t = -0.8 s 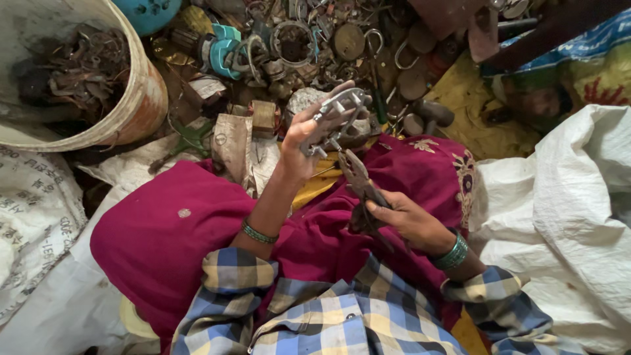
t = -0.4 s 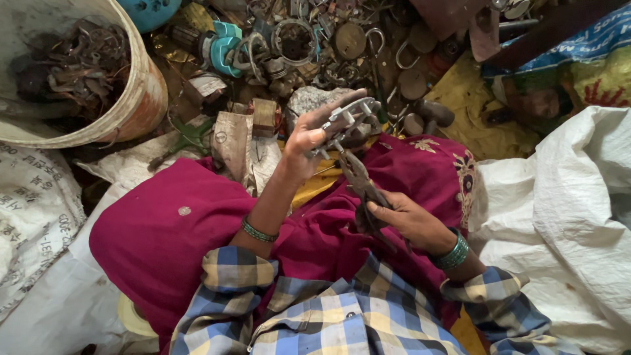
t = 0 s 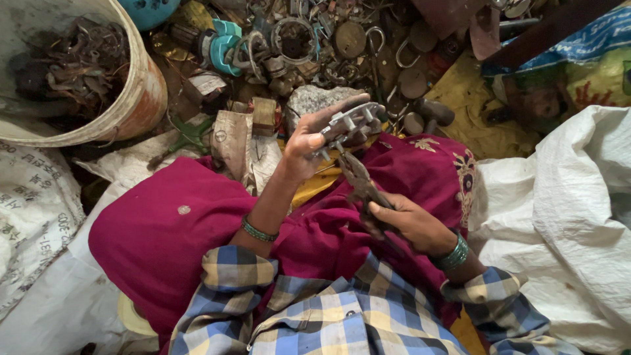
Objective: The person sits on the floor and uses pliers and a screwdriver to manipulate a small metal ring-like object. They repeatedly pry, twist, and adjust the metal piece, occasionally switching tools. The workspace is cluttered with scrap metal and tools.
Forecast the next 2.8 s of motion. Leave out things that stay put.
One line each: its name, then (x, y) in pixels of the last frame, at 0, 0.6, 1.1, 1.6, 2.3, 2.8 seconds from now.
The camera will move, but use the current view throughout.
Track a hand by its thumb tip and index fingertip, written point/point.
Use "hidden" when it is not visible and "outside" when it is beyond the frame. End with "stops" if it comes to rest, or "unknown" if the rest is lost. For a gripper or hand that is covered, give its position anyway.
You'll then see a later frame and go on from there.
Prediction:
gray metal ring with pegs: (349, 127) (348, 123) (318, 105) (334, 116) (343, 118) (339, 118)
worn metal pliers: (367, 192) (365, 183) (360, 182) (366, 165) stops
left hand: (319, 139)/(361, 99) (331, 137)/(362, 97) (291, 107)/(325, 66) (345, 131)/(323, 74) (367, 141)/(333, 78) (361, 140)/(331, 77)
right hand: (371, 206)/(363, 216) (362, 203)/(373, 210) (360, 200)/(352, 196) (359, 178)/(347, 172) (354, 180)/(351, 173) (356, 178)/(354, 174)

